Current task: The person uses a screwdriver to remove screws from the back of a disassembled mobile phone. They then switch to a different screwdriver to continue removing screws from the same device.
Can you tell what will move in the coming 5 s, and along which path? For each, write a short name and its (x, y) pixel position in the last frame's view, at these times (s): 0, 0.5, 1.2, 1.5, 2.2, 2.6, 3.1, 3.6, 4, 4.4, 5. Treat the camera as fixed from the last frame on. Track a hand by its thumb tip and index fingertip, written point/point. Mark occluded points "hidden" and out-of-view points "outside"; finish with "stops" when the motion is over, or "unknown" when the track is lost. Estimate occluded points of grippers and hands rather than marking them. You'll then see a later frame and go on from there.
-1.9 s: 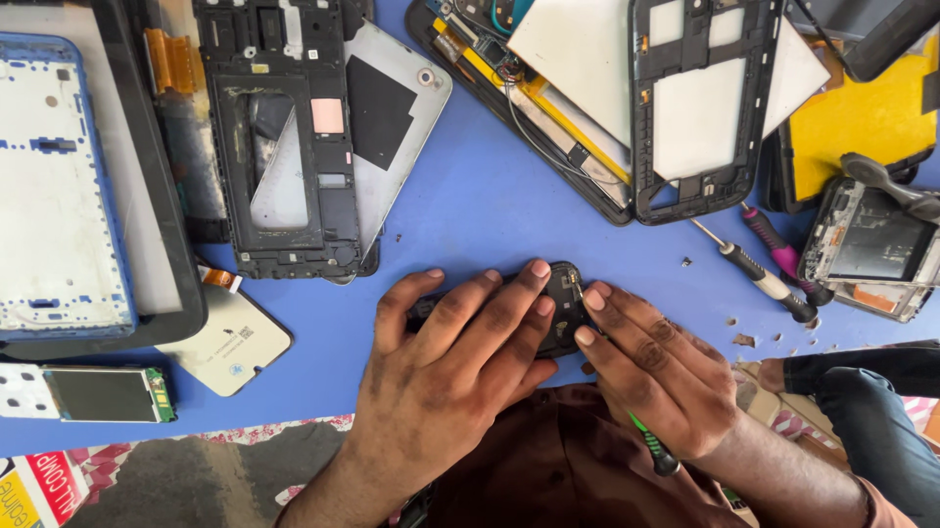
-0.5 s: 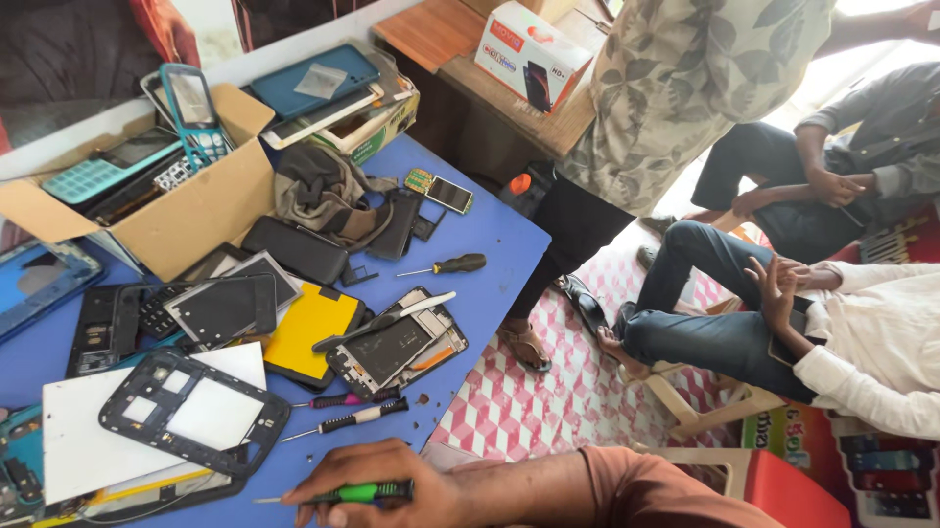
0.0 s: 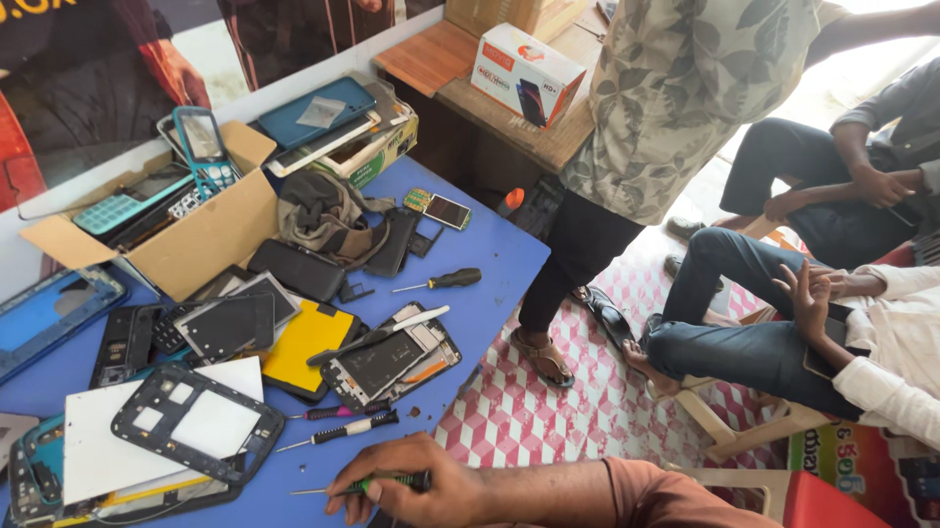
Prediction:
green and black screwdriver: (376, 483) (307, 515) (313, 505) (310, 490) (317, 461) stops
pink and black screwdriver: (335, 412) (335, 412) (335, 412) (335, 412) (335, 412) (335, 412) (321, 406) (317, 395) (307, 392) (330, 499) (302, 527)
right hand: (371, 491)/(338, 488) (334, 527)/(311, 527) (295, 527)/outside (295, 519)/(273, 524) (334, 462)/(324, 462) (334, 448)/(321, 442) (312, 436)/(302, 416) (303, 422)/(303, 413) (278, 419)/(282, 410) outside outside

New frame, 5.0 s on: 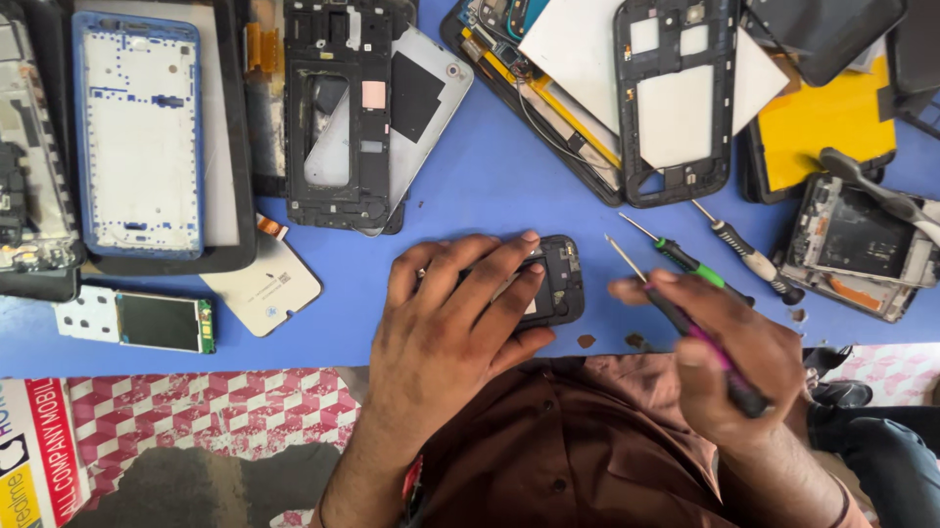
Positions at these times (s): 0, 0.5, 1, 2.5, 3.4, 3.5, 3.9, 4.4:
pink and black screwdriver: (690, 329) (650, 314) (655, 306) (661, 312) (668, 283) (660, 279) (649, 303) (619, 344)
left hand: (547, 337)/(526, 272) (548, 307)/(523, 258) (549, 308)/(532, 255) (550, 322)/(544, 265) (544, 329)/(542, 266) (544, 331)/(542, 268) (541, 336)/(538, 272) (540, 340)/(540, 275)
right hand: (682, 339)/(667, 285) (603, 295)/(615, 264) (597, 289)/(613, 261) (605, 284)/(615, 261) (611, 287)/(602, 250) (611, 287)/(595, 250) (600, 300)/(591, 263) (576, 297)/(573, 269)

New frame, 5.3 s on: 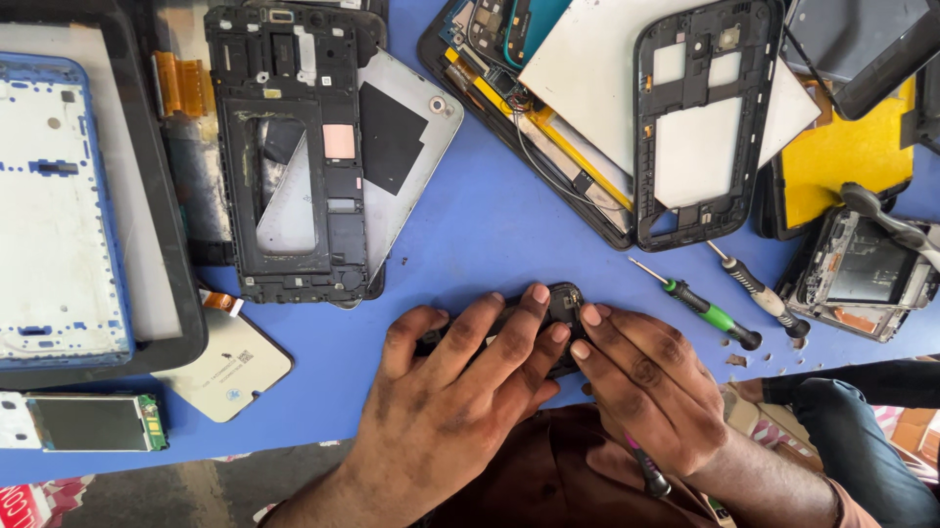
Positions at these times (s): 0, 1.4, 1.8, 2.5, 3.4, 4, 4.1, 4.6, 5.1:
pink and black screwdriver: (620, 417) (684, 407) (688, 404) (693, 321) (644, 433) (631, 419) (632, 415) (748, 412) (714, 406)
black phone with back cover off: (501, 333) (511, 343) (510, 342) (508, 341) (504, 338) (509, 344) (510, 352) (514, 359) (513, 368)
left hand: (545, 392)/(551, 330) (559, 404)/(560, 340) (559, 403)/(559, 340) (559, 401)/(559, 337) (550, 404)/(552, 345) (554, 406)/(560, 352) (556, 414)/(565, 361) (569, 430)/(566, 360) (561, 407)/(539, 350)
right hand: (593, 334)/(586, 333) (618, 350)/(631, 348) (621, 351)/(626, 342) (630, 342)/(618, 312) (591, 368)/(595, 342) (605, 348)/(602, 344) (609, 348)/(602, 345) (699, 409)/(687, 342) (657, 379)/(686, 359)

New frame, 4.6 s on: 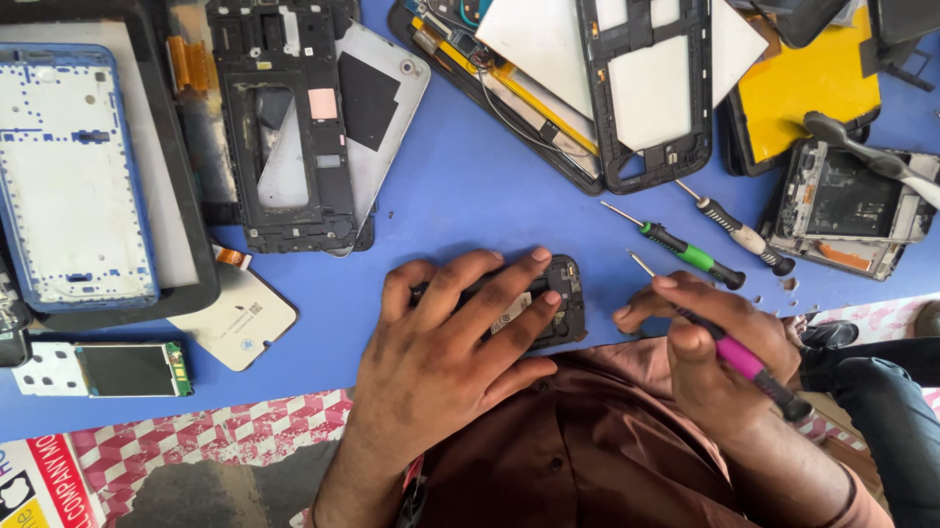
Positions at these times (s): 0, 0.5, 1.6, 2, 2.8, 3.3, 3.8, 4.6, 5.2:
pink and black screwdriver: (720, 340) (688, 338) (689, 310) (684, 319) (660, 322) (677, 264) (705, 339) (679, 319) (660, 331)
left hand: (551, 372)/(544, 303) (540, 346)/(515, 290) (548, 366)/(527, 294) (543, 366)/(527, 294) (530, 355)/(522, 302) (534, 352)/(523, 300) (537, 353)/(522, 300) (544, 357)/(522, 296) (544, 358)/(523, 298)
right hand: (671, 338)/(662, 284) (635, 320)/(658, 295) (628, 292)/(643, 273) (618, 292)/(636, 279) (598, 296)/(610, 277) (618, 273)/(609, 255) (648, 335)/(638, 295) (669, 332)/(643, 267) (616, 324)/(624, 298)

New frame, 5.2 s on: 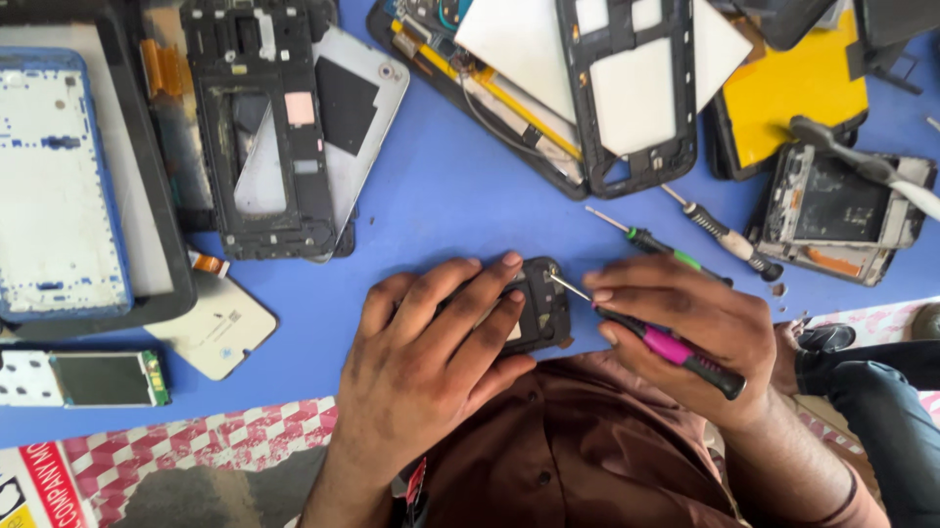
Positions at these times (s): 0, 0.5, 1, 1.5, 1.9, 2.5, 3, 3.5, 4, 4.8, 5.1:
pink and black screwdriver: (649, 334) (661, 318) (664, 304) (667, 301) (672, 298) (677, 305) (666, 321) (652, 348) (662, 354) (670, 346) (667, 347)
left hand: (529, 361)/(506, 298) (527, 345)/(510, 284) (526, 334)/(510, 285) (526, 333)/(509, 286) (527, 332)/(508, 286) (527, 337)/(510, 287) (527, 335)/(514, 287) (527, 342)/(514, 295) (529, 356)/(514, 296) stops
right hand: (604, 326)/(612, 299) (592, 311)/(606, 281) (598, 297)/(604, 264) (597, 298)/(606, 263) (601, 301)/(610, 263) (605, 294)/(613, 269) (595, 301)/(609, 273) (591, 316)/(606, 293) (598, 312)/(612, 300) (605, 305)/(615, 296) (602, 299)/(615, 292)

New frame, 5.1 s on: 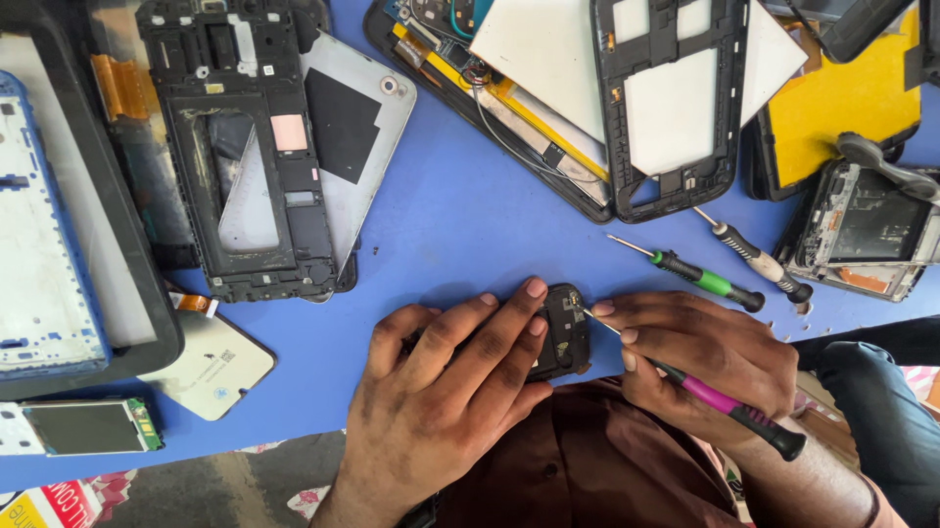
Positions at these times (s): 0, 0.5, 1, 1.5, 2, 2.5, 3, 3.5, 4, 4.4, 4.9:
pink and black screwdriver: (690, 383) (676, 394) (671, 387) (647, 416) (636, 406) (623, 401) (667, 388) (667, 389) (664, 394) stops
right hand: (619, 325)/(635, 323) (608, 346)/(618, 332) (613, 369)/(600, 330) (592, 357)/(598, 338) (600, 341)/(595, 337) (587, 331)/(586, 331) (609, 333)/(620, 325) (607, 328)/(620, 326) (605, 333)/(617, 332) stops

